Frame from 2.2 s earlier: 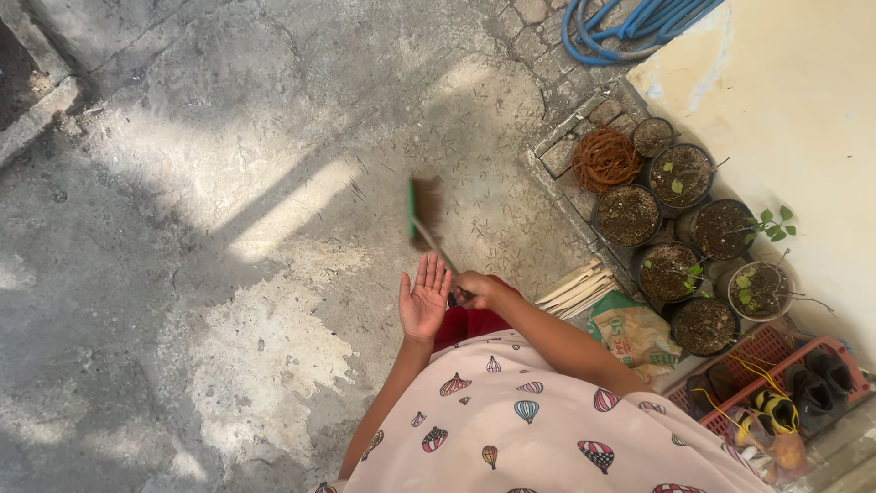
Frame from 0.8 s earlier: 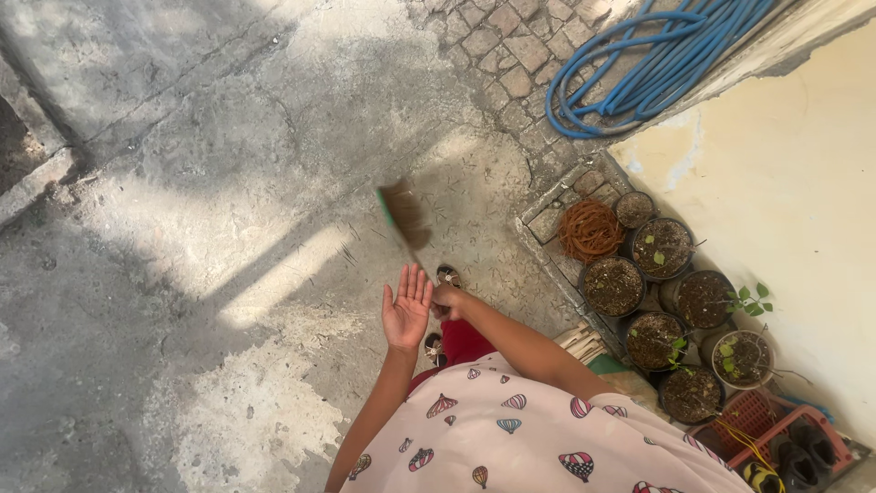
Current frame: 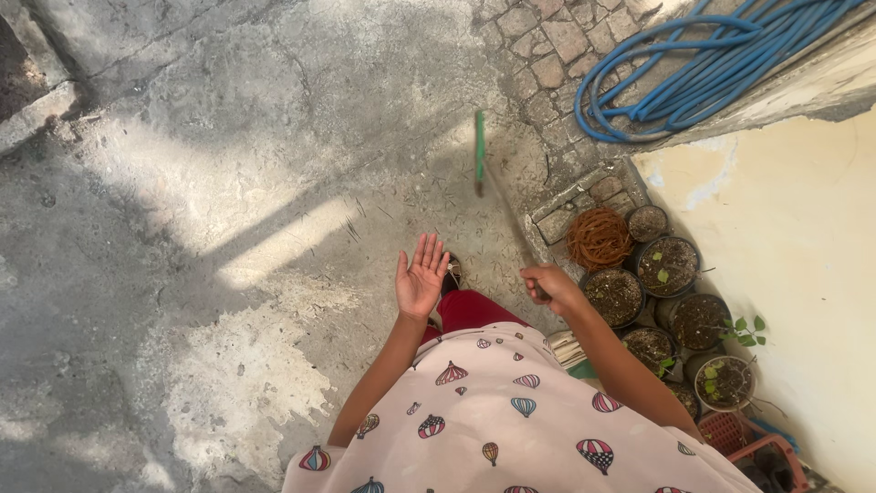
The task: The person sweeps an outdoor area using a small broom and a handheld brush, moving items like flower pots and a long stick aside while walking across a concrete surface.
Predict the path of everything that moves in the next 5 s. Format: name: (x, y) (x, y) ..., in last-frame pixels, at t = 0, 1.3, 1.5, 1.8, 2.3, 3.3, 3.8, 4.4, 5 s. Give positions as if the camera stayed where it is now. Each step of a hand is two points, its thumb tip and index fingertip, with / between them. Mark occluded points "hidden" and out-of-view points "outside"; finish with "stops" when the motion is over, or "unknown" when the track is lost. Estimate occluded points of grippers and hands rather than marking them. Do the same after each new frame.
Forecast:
green-headed broom: (498, 192) (482, 136) (534, 168) (460, 167) (475, 142) (260, 112) (418, 5) (254, 8) outside
left hand: (401, 252)/(425, 235) (414, 194)/(441, 184) (436, 190)/(464, 185) (446, 203)/(473, 200) (421, 187)/(449, 180) (294, 147)/(313, 124) (309, 98)/(332, 79) (277, 44)/(293, 23) outside
right hand: (522, 272)/(530, 275) (478, 244)/(483, 247) (493, 258)/(494, 263) (479, 251)/(484, 251) (484, 240)/(486, 244) (357, 157)/(363, 157) (430, 76)/(439, 79) (333, 39)/(341, 33) outside

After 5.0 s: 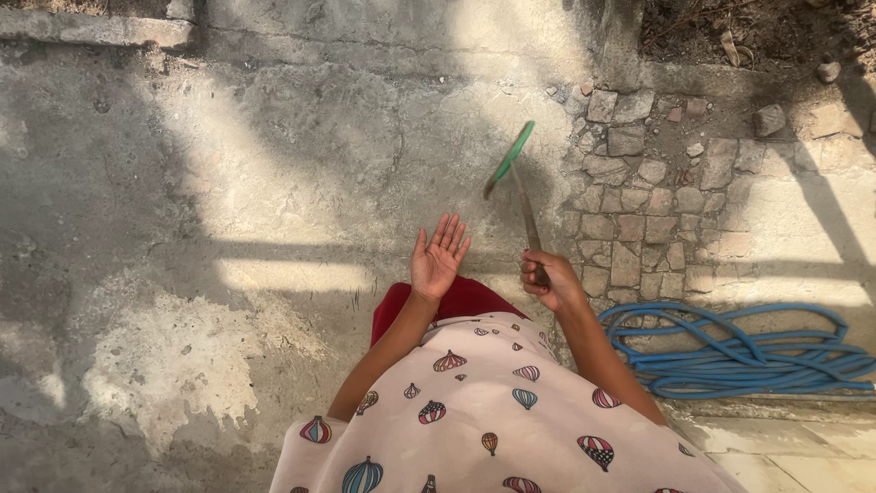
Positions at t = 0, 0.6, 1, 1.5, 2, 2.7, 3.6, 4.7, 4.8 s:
green-headed broom: (521, 194) (379, 181) (312, 167) (389, 128) (202, 158) (303, 67) (129, 114) outside outside
left hand: (421, 230)/(447, 216) (365, 247)/(382, 224) (325, 239)/(342, 214) (280, 204)/(294, 180) (226, 207)/(239, 181) (211, 182)/(226, 156) (143, 97)/(150, 68) outside outside
right hand: (527, 254)/(527, 258) (402, 229)/(412, 227) (400, 221)/(401, 222) (383, 165)/(391, 167) (284, 182)/(291, 174) (333, 132)/(337, 132) (236, 108)/(240, 98) outside outside

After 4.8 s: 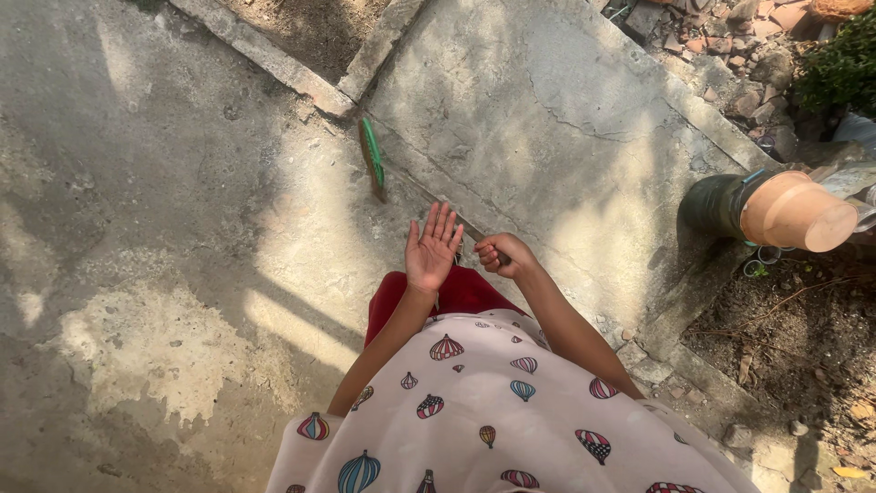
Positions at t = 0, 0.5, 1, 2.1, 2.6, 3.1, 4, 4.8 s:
green-headed broom: (411, 183) (555, 118) (425, 118) (491, 18) (463, 9) outside outside outside
left hand: (412, 222)/(435, 205) (422, 211)/(447, 198) (407, 143)/(433, 127) (407, 55)/(436, 45) outside outside outside outside
right hand: (477, 242)/(488, 244) (520, 216)/(520, 224) (468, 200)/(482, 204) (504, 113)/(515, 114) (487, 64)/(496, 60) (567, 9)/(571, 11) outside (603, 9)/(605, 11)

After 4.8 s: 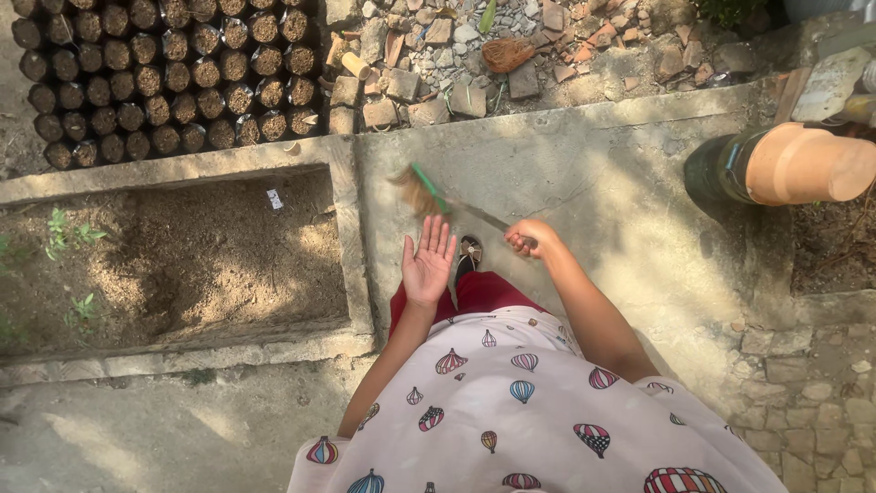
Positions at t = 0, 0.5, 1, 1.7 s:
green-headed broom: (460, 205) (534, 133) (595, 276) (559, 169)
left hand: (407, 235)/(428, 217) (461, 209)/(488, 202) (518, 170)/(544, 187) (514, 154)/(530, 176)
right hand: (502, 235)/(505, 237) (529, 242)/(525, 243) (532, 284)/(532, 290) (505, 189)/(507, 193)

